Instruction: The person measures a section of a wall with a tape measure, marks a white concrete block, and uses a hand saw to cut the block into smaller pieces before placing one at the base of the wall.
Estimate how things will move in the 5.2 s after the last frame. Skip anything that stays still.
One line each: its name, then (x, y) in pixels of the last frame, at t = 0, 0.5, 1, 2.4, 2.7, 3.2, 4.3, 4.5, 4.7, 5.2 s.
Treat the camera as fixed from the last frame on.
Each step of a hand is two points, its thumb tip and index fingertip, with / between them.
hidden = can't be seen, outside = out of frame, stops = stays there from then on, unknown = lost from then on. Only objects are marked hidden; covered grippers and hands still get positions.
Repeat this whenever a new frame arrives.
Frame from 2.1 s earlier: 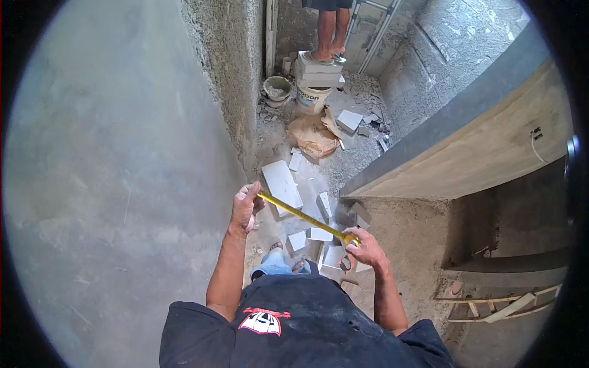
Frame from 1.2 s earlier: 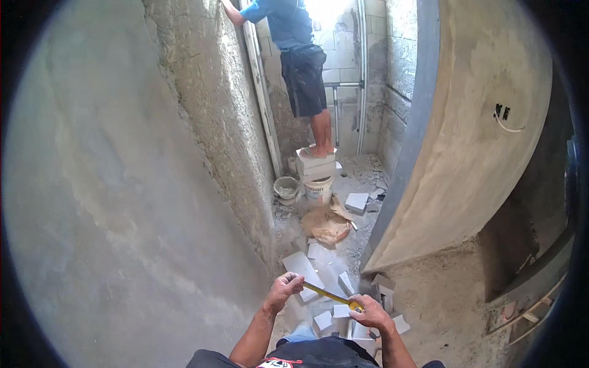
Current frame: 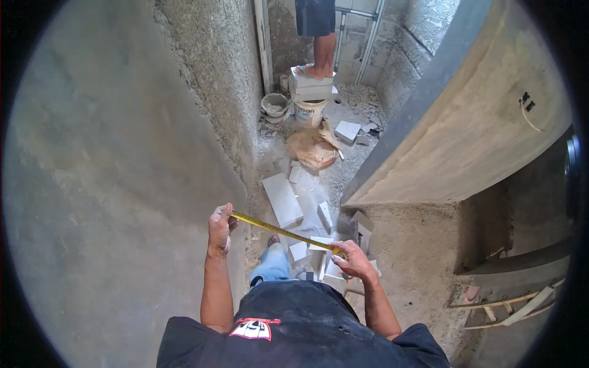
yellow tape measure: (338, 251) (335, 208) (330, 168) (335, 93) (336, 89) (309, 69) (295, 81) (294, 81) (299, 82) (279, 87)
left hand: (228, 204)/(231, 209) (238, 173)/(240, 176) (222, 186)/(220, 189) (276, 111)/(268, 113) (282, 107)/(274, 108) (275, 117)/(269, 120) (271, 133)/(262, 136) stops
right hand: (335, 261)/(332, 244) (332, 214)/(332, 204) (325, 172)/(326, 166) (333, 95)/(334, 94) (332, 91)/(333, 88) (305, 70)/(306, 68) (294, 81)/(298, 80) (292, 80)/(295, 81) (295, 82)/(296, 82) (277, 88)/(278, 88)

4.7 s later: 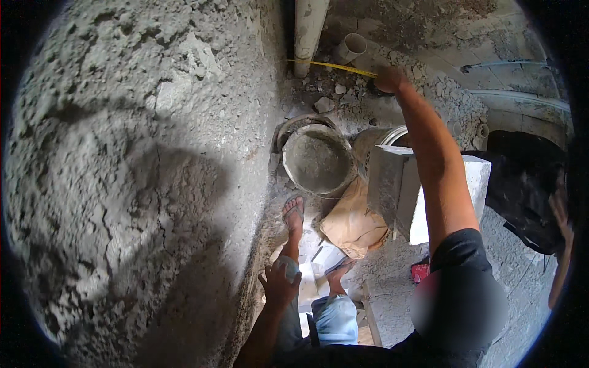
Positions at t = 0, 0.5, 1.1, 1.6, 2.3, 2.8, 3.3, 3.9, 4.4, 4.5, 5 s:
yellow tape measure: (381, 77) (323, 72) (302, 72) (306, 72) (303, 74) (304, 74) (302, 74) (313, 86) (427, 271) (451, 331) outside
right hand: (370, 77)/(371, 70) (318, 79)/(319, 72) (291, 75)/(300, 67) (298, 73)/(304, 71) (297, 73)/(301, 73) (288, 73)/(300, 72) (286, 74)/(300, 72) (296, 84)/(311, 88) (406, 289)/(408, 260) (430, 361)/(437, 321) unknown

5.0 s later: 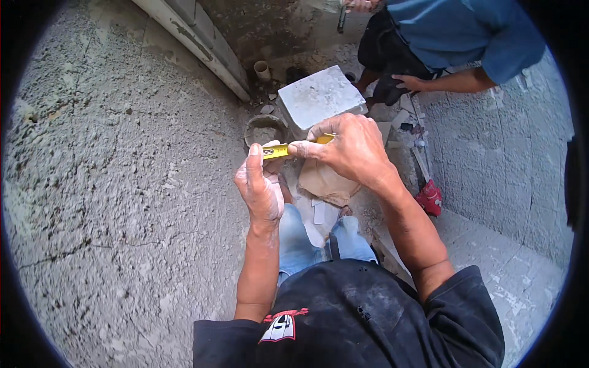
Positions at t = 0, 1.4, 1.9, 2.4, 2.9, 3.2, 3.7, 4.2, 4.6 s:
yellow tape measure: (324, 141) (379, 201) (392, 233) (361, 281) (389, 354) (368, 352) (353, 354) (333, 365) (338, 367)
left hand: (251, 147)/(270, 142) outside outside unknown
right hand: (295, 151)/(320, 140) (372, 206)/(379, 194) (380, 223)/(385, 228) (357, 276)/(357, 272) (397, 349)/(395, 344) (372, 350)/(371, 344) (350, 360)/(355, 347) (378, 352)/(392, 342) (382, 355)/(394, 348)

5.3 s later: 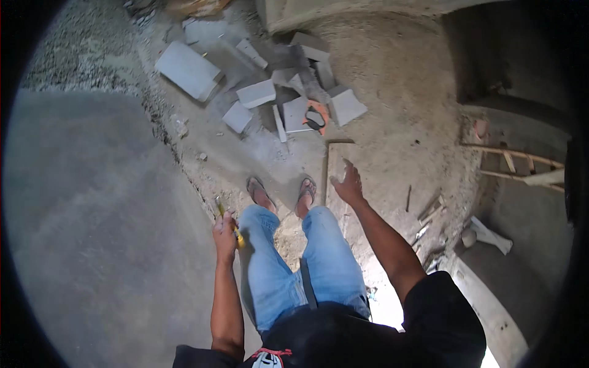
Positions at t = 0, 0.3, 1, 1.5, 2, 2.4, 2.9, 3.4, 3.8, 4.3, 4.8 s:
yellow tape measure: (237, 236) (253, 200) (226, 187) (218, 176) (243, 177) (239, 172) (232, 166) (224, 151) (221, 148) stops
rectangular white concrete block: (257, 94) (257, 94) (262, 86) (267, 106) (263, 151) (250, 114) (252, 132) stops
small square white concrete block: (237, 118) (237, 118) (237, 118) (237, 118) (237, 118) (227, 92) stops
left hand: (226, 213)/(235, 213) (247, 179)/(254, 180) (214, 176)/(220, 173) (208, 159)/(213, 158) (235, 164)/(240, 163) (231, 158)/(237, 157) (233, 149)/(237, 155) (233, 138)/(235, 142) (231, 136)/(233, 140) stops
right hand: (332, 179)/(345, 158) (298, 133)/(305, 112) (270, 88)/(275, 71) (282, 107)/(285, 104) (273, 155)/(277, 153) (256, 120)/(258, 123) (257, 145)/(261, 148) (250, 140)/(247, 129) (244, 139)/(236, 129) stops

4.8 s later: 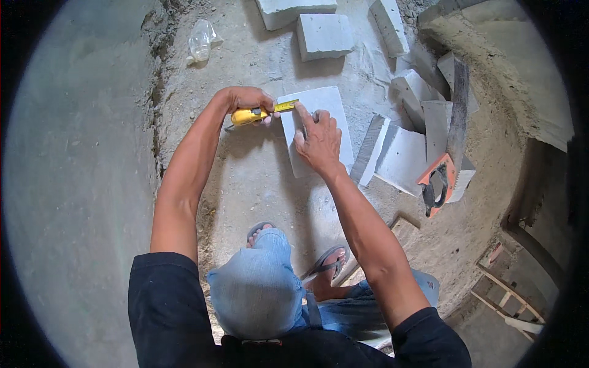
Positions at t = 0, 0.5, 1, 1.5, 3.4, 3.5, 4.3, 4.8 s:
hand saw with orange handle: (451, 155) (451, 155) (451, 155) (451, 155) (338, 172) (333, 173) (315, 174) (319, 177)
right hand: (301, 135)/(300, 105) (301, 134)/(300, 105) (301, 136)/(295, 104) (301, 135)/(295, 104) (346, 219)/(355, 199) (337, 220)/(347, 200) (316, 223)/(328, 200) (315, 224)/(328, 200)

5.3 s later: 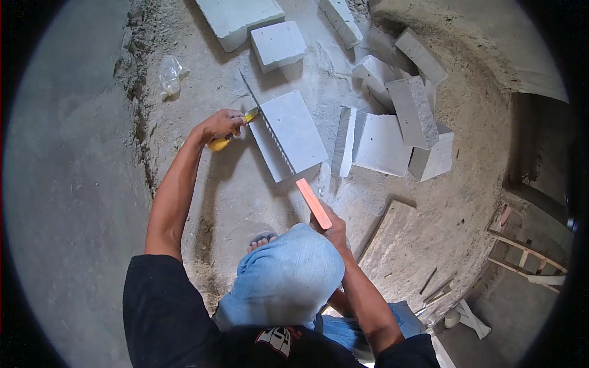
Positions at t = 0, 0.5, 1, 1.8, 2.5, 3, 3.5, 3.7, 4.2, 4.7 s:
yellow tape measure: (219, 143) (217, 144) (242, 198) (243, 201) (243, 202) (244, 203) (225, 195) (218, 194) (212, 194) (212, 194)
hand saw with orange handle: (299, 179) (292, 174) (291, 176) (293, 183) (292, 192) (305, 214) (331, 192) (326, 187) (294, 181) (292, 185)
left hand: (244, 121)/(243, 128) (242, 122)/(243, 128) (264, 177)/(263, 183) (266, 179)/(264, 182) (266, 181)/(263, 187) (266, 181)/(265, 187) (216, 171)/(218, 172) (204, 176)/(206, 177) (270, 174)/(252, 158) (273, 165)/(259, 151)
right hand: (306, 221)/(312, 198) (302, 216)/(309, 192) (300, 217)/(308, 196) (300, 221)/(308, 204) (301, 228)/(306, 208) (304, 240)/(311, 222) (336, 230)/(344, 211) (332, 227)/(341, 206) (307, 214)/(313, 199) (305, 212)/(310, 197)

